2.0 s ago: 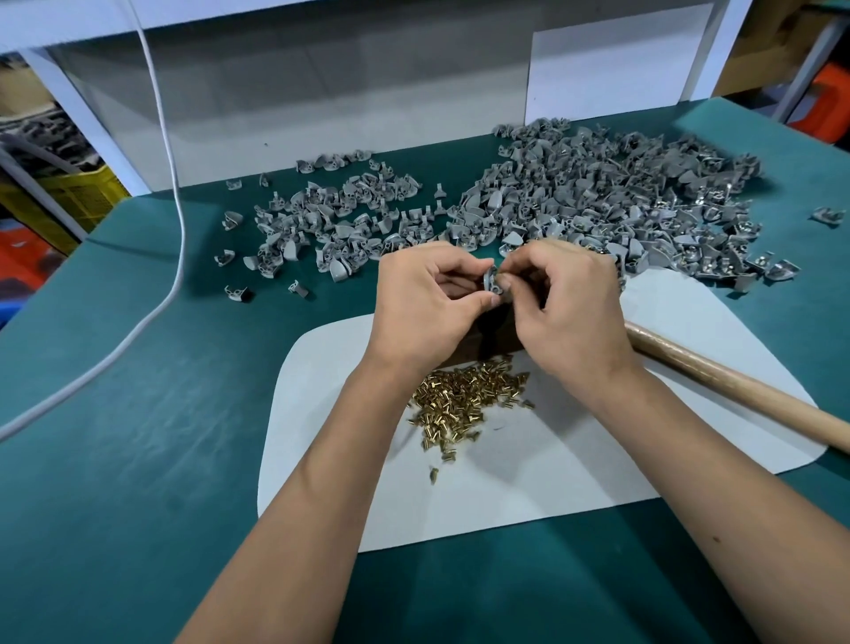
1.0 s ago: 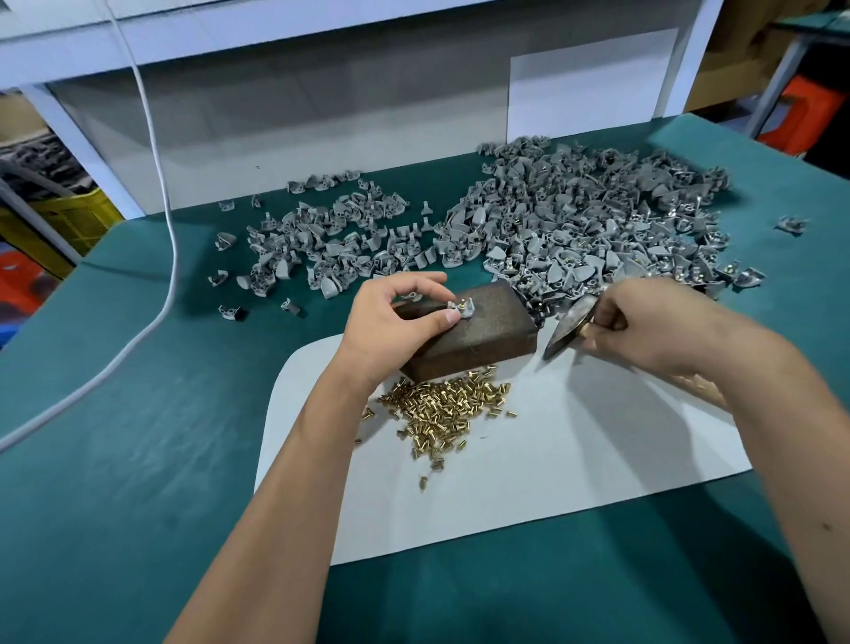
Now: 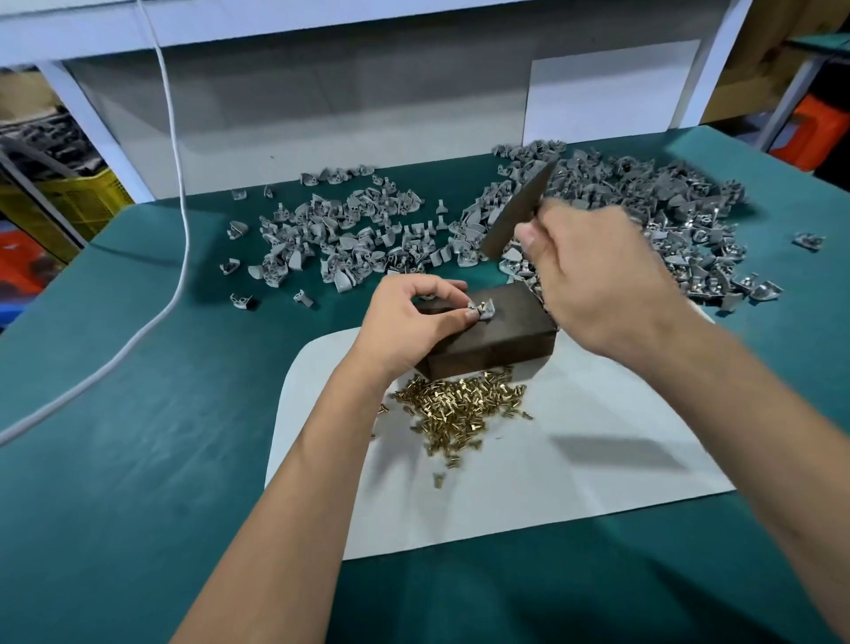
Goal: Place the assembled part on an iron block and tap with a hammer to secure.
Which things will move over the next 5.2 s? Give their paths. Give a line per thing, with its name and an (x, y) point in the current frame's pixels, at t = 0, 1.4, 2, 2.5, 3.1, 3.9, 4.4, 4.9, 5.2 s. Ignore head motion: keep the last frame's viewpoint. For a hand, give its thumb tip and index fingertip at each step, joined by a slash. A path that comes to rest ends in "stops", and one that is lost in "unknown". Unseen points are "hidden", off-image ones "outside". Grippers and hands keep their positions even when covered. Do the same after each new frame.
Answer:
wooden-handled hammer: (518, 212) (499, 265) (550, 260) (578, 276) (599, 345) (599, 345) (596, 334) (526, 274) (513, 267)
right hand: (513, 233)/(531, 256) (499, 280)/(516, 294) (551, 272)/(586, 302) (578, 289)/(601, 299) (578, 287)/(579, 288) (482, 319)/(490, 298) (603, 359)/(636, 345) (539, 272)/(547, 299) (524, 262)/(536, 279)

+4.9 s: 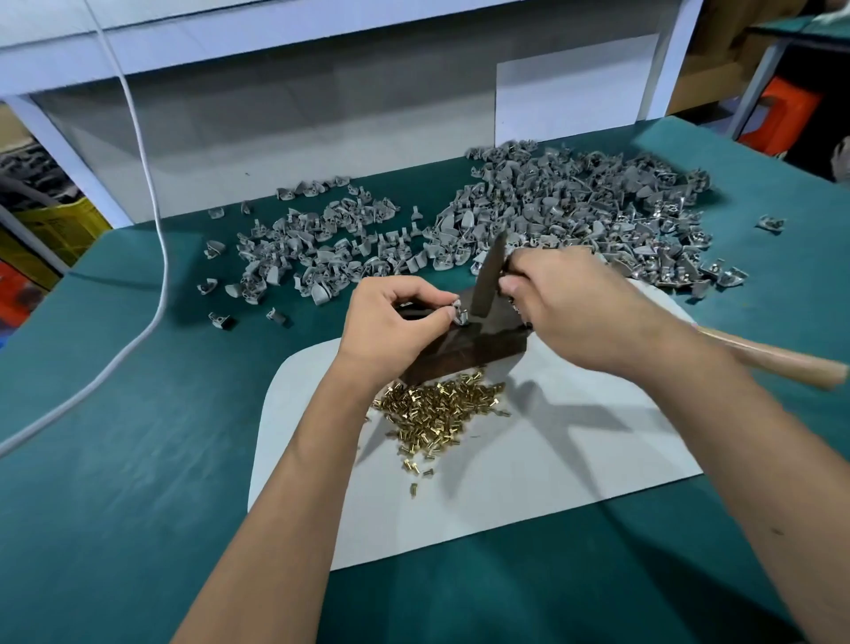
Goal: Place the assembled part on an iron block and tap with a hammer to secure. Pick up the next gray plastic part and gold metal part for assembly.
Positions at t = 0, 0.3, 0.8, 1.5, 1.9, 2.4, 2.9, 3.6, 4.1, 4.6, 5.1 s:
wooden-handled hammer: (490, 276) (475, 270) (471, 272) (482, 246) (462, 231) (452, 264) (444, 278) (568, 341) (653, 361) stops
gray plastic part: (460, 312) (458, 311) (457, 310) (453, 317) (449, 318) (449, 317) (448, 321) (450, 318) (471, 290) hidden hidden
left hand: (450, 313)/(454, 305) (449, 313)/(452, 305) (447, 314)/(449, 307) (440, 322)/(438, 315) (437, 329)/(434, 319) (438, 331)/(436, 322) (438, 330)/(437, 322) (441, 318)/(444, 319) (446, 309)/(451, 303) (403, 265)/(429, 282) (378, 325)/(403, 300)
right hand: (505, 273)/(514, 299) (489, 264)/(503, 280) (484, 265)/(500, 281) (499, 252)/(505, 262) (473, 245)/(481, 253) (473, 259)/(487, 265) (457, 279)/(471, 283) (576, 340)/(593, 326) (468, 299)/(477, 277) (505, 277)/(518, 247) (400, 404)/(400, 399)

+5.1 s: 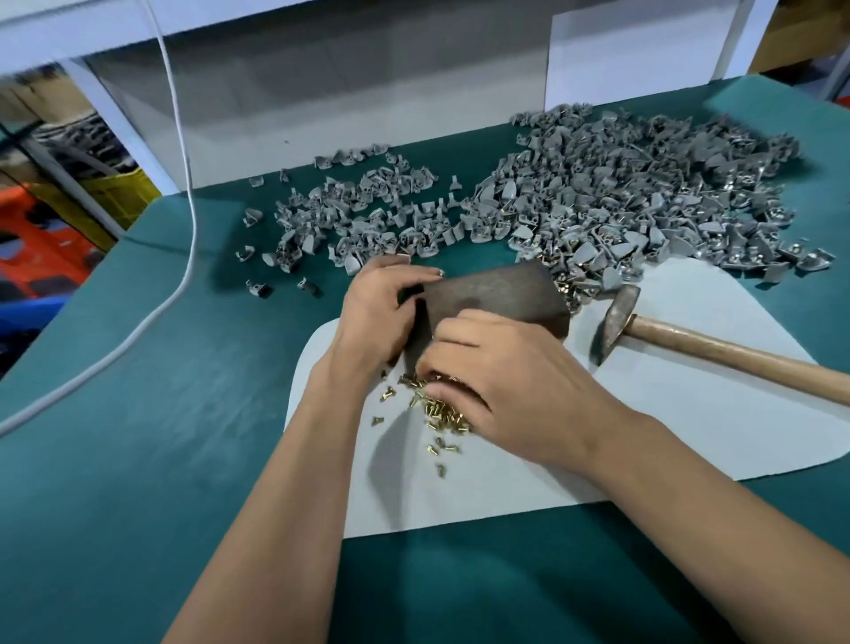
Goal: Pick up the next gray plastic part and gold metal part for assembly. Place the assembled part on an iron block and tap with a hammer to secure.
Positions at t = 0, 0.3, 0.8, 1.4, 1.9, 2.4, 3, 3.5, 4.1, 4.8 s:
wooden-handled hammer: (717, 351) (717, 351) (717, 351) (717, 351) (717, 351) (717, 351) (717, 351) (717, 351) (717, 351) (659, 330)
gray plastic part: hidden (399, 287) (403, 267) (481, 266) (495, 280) (507, 276) (503, 268) (513, 258) (517, 268) (492, 264)
small gold rivet: hidden hidden hidden (496, 274) (499, 284) (507, 284) (512, 274) (516, 265) hidden hidden
left hand: (408, 299)/(435, 274) (410, 296)/(420, 278) (407, 262)/(403, 251) (471, 266)/(477, 239) (487, 282)/(490, 262) (497, 284)/(498, 269) (483, 261)/(497, 249) (514, 284)/(511, 253) (520, 290)/(525, 267) (492, 279)/(491, 244)
right hand: (427, 381)/(427, 375) (385, 432)/(380, 431) (442, 347)/(437, 344) (507, 273)/(518, 247) (504, 280)/(529, 251) (514, 281)/(528, 258) (524, 262)/(519, 259) (532, 254)/(527, 250) (534, 266)/(529, 262) (630, 299)/(637, 301)

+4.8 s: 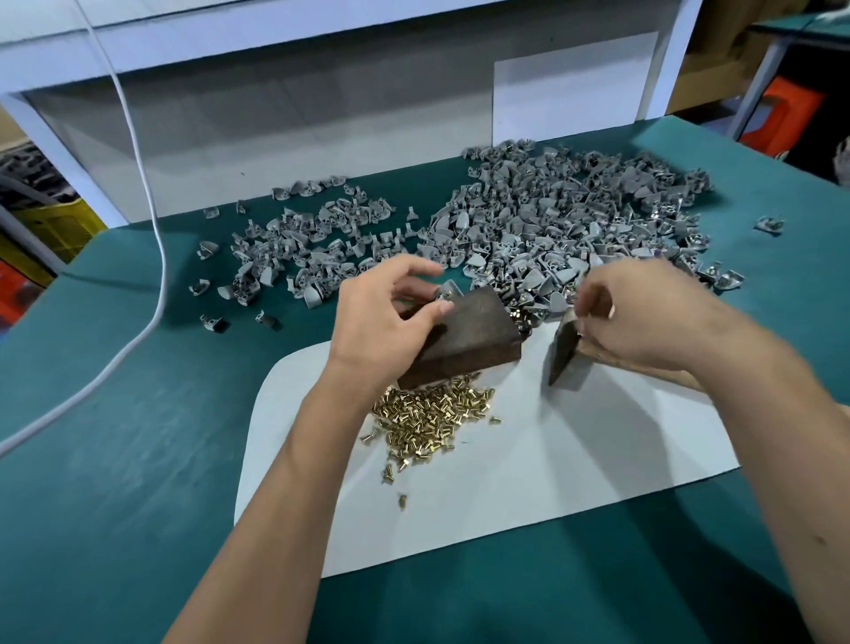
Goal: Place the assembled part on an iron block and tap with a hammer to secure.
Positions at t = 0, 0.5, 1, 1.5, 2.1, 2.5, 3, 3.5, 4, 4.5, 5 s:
wooden-handled hammer: (598, 352) (549, 268) (450, 249) (451, 258) (449, 260) (443, 280) (454, 282) (566, 327) (649, 383) stops
gray plastic part: (449, 292) (450, 319) (451, 317) (451, 317) (450, 318) (450, 318) (449, 317) (448, 318) (453, 312) hidden hidden
gray plastic part: (266, 320) (266, 320) (266, 320) (266, 320) (266, 320) (266, 320) (266, 320) (266, 320) (266, 320) (287, 316) (309, 313)
left hand: (449, 306)/(447, 273) (441, 326)/(439, 313) (440, 327)/(439, 323) (442, 328)/(439, 321) (440, 328)/(439, 324) (438, 328)/(436, 322) (439, 328)/(439, 323) (437, 318)/(441, 319) (437, 316)/(442, 317) (266, 318)/(264, 301) (306, 326)/(315, 302)
right hand: (577, 321)/(583, 322) (564, 276)/(570, 297) (469, 260)/(478, 280) (476, 251)/(492, 267) (476, 251)/(493, 260) (464, 271)/(483, 280) (478, 273)/(491, 278) (584, 339)/(601, 328) (448, 325)/(448, 305) (483, 275)/(519, 298) (380, 496)/(391, 467)

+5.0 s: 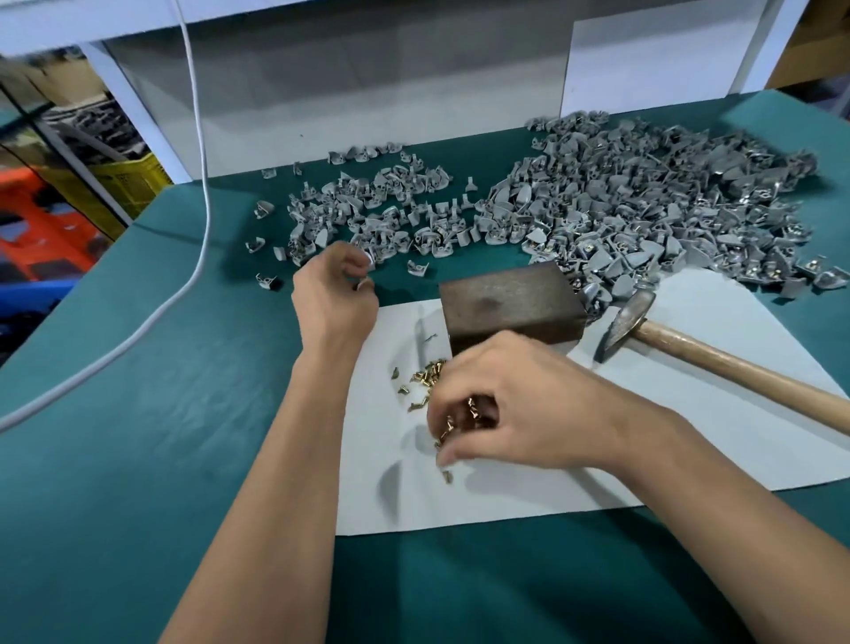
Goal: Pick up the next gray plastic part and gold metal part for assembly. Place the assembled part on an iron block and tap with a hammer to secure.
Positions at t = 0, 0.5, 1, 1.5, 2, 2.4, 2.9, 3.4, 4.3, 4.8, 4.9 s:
gray plastic part: (364, 276) (372, 282) (476, 237) (516, 271) (518, 268) (519, 268) (524, 270) (520, 260) (536, 269) (537, 266) (536, 255)
small gold rivet: (448, 477) (433, 450) (477, 364) (519, 283) (521, 277) (522, 278) (525, 279) (523, 275) (536, 279) (523, 285) (521, 286)
left hand: (359, 289)/(371, 266) (369, 281)/(377, 276) (482, 262)/(475, 232) (510, 297)/(512, 262) (512, 292)/(514, 259) (517, 295)/(516, 262) (519, 299)/(518, 267) (514, 277)/(516, 257) (529, 300)/(526, 269) (536, 291)/(537, 264) (529, 280)/(531, 246)
right hand: (431, 462)/(442, 435) (435, 456)/(441, 447) (529, 276)/(515, 263) (523, 283)/(542, 242) (530, 277)/(553, 249) (530, 277)/(550, 254) (534, 283)/(548, 261) (541, 267)/(537, 260) (551, 269)/(549, 265) (553, 266)/(543, 265) (570, 254)/(563, 257)

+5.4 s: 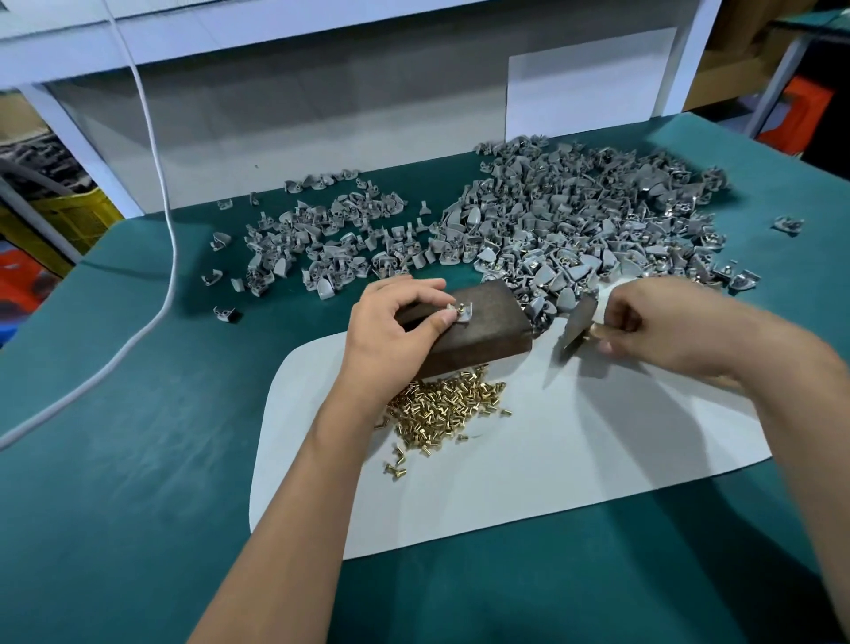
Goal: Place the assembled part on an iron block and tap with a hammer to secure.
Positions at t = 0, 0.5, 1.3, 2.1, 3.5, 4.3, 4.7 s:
wooden-handled hammer: (584, 329) (488, 252) (458, 270) (477, 223) (682, 387) stops
left hand: (450, 310)/(452, 302) (453, 319)/(454, 314) (453, 320)/(454, 313) (451, 320)/(451, 313) (438, 299)/(449, 308) (443, 252)/(428, 245) (395, 259)/(413, 255)
right hand: (595, 345)/(621, 345) (501, 258)/(514, 281) (469, 264)/(487, 276) (479, 232)/(500, 247) (447, 303)/(461, 305) (482, 282)/(494, 258) (475, 286)/(485, 263)

